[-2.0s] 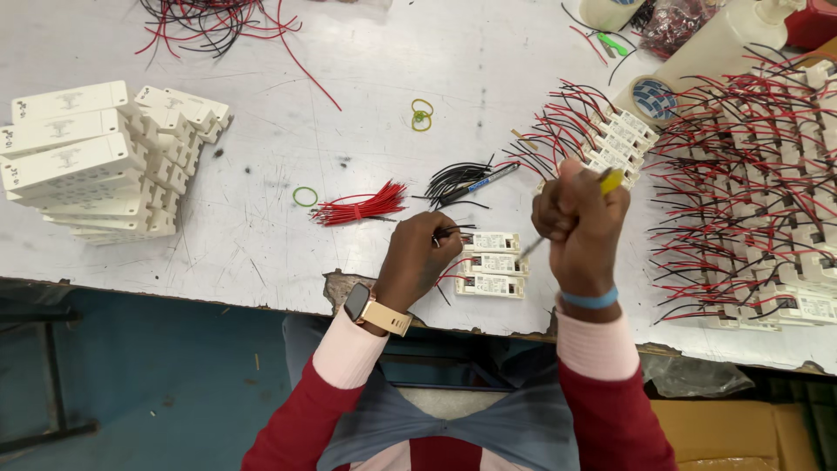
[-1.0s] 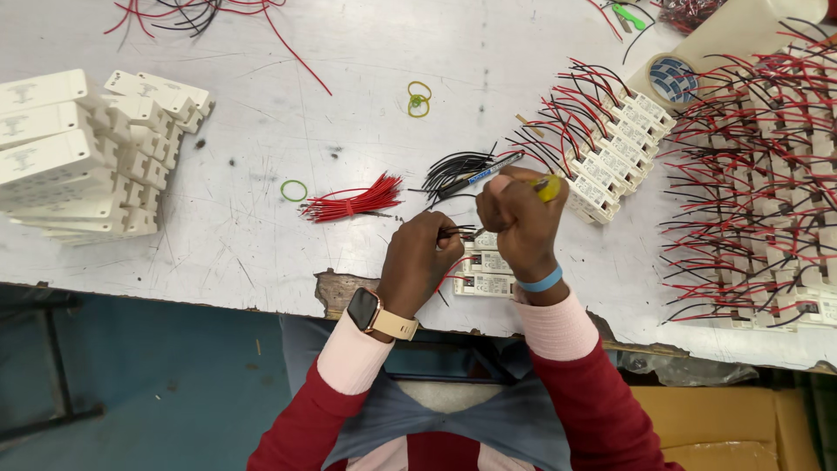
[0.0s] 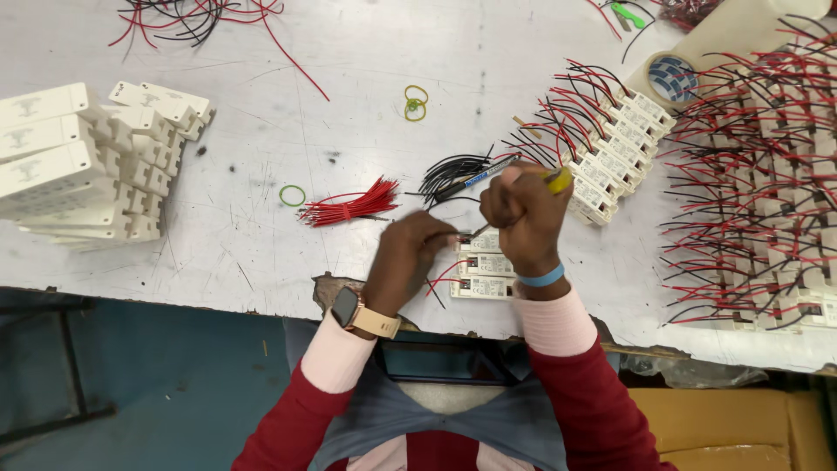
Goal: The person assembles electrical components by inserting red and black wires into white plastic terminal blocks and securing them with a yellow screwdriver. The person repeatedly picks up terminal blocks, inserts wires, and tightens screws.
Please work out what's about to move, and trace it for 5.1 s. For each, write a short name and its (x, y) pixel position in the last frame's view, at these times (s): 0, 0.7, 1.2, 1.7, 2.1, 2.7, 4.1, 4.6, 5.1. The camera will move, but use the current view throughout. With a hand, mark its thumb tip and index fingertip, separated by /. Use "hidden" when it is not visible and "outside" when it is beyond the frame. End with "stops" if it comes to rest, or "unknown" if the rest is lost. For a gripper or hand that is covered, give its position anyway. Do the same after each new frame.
yellow screwdriver: (526, 204) (545, 235) (540, 226) (531, 225) (532, 233) (567, 260) (524, 273) (524, 264) (616, 279)
a few short black wires: (449, 235) (458, 264) (460, 259) (464, 259) (463, 258) (430, 251) (448, 281) (453, 283) (418, 266)
left hand: (456, 236)/(454, 229) (462, 266)/(458, 263) (461, 265)/(459, 258) (463, 263)/(461, 260) (464, 263)/(453, 261) (426, 266)/(426, 247) (447, 287)/(443, 283) (456, 286)/(448, 286) (430, 287)/(426, 276)
right hand: (518, 177)/(529, 209) (545, 202)/(551, 235) (533, 200)/(547, 237) (523, 205)/(542, 237) (522, 204)/(540, 237) (568, 226)/(574, 262) (510, 253)/(527, 282) (510, 254)/(510, 252) (592, 232)/(592, 275)

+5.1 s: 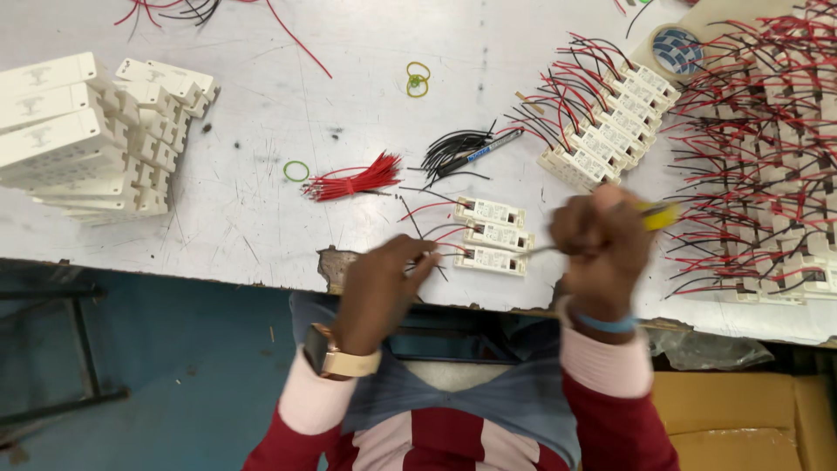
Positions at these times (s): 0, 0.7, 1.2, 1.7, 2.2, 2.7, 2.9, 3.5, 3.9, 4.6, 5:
yellow screwdriver: (608, 232) (597, 269) stops
three white terminal blocks with wires: (493, 237) (493, 237) (486, 240) (622, 145) (597, 168) stops
three white terminal blocks without wires: (167, 81) (167, 81) (167, 81) (167, 81) (167, 81) (167, 81) (167, 81) (167, 81) (167, 81) (148, 62) (159, 79)
a few short black wires: (423, 242) (377, 220) (378, 226) (386, 228) (391, 227) (440, 149) (434, 122) (446, 129) hidden hidden hidden
left hand: (434, 259)/(431, 251) (380, 225)/(378, 215) (383, 229)/(379, 219) (390, 231)/(388, 222) (394, 229)/(394, 221) (437, 140)/(437, 141) (435, 124)/(434, 123) (442, 130)/(440, 126) (269, 114)/(285, 73) (215, 85)/(204, 71) (225, 76)/(212, 57)
right hand: (588, 197)/(589, 241) (513, 266)/(525, 239) (474, 277)/(488, 199) (586, 178)/(640, 101) (552, 248)/(566, 233) (522, 244)/(529, 233) (524, 244)/(530, 232) (523, 241)/(530, 232) stops

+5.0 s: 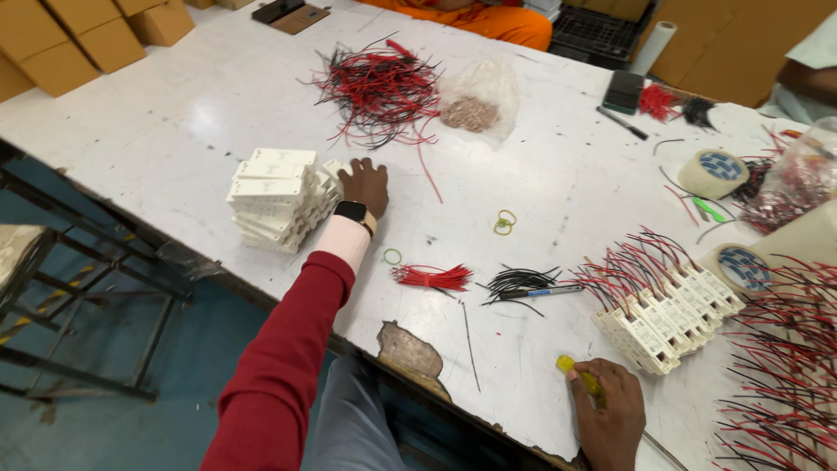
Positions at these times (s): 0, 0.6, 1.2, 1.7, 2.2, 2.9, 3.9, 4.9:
three white terminal blocks without wires: (341, 177) (355, 194) (382, 205) (438, 244) (505, 331) (525, 338) (537, 362) (547, 362)
left hand: (379, 185)/(377, 173) (391, 201)/(378, 182) (401, 222)/(391, 180) (425, 246)/(425, 207) (496, 345)/(483, 297) (505, 347)/(493, 311) (522, 414)/(546, 343) (526, 319)/(535, 306)
right hand: (572, 374)/(580, 367) (573, 373)/(582, 367) (567, 374)/(576, 366) (572, 379)/(581, 370) (490, 378)/(521, 353) (506, 387)/(538, 366) (587, 394)/(593, 372) (536, 396)/(560, 371)

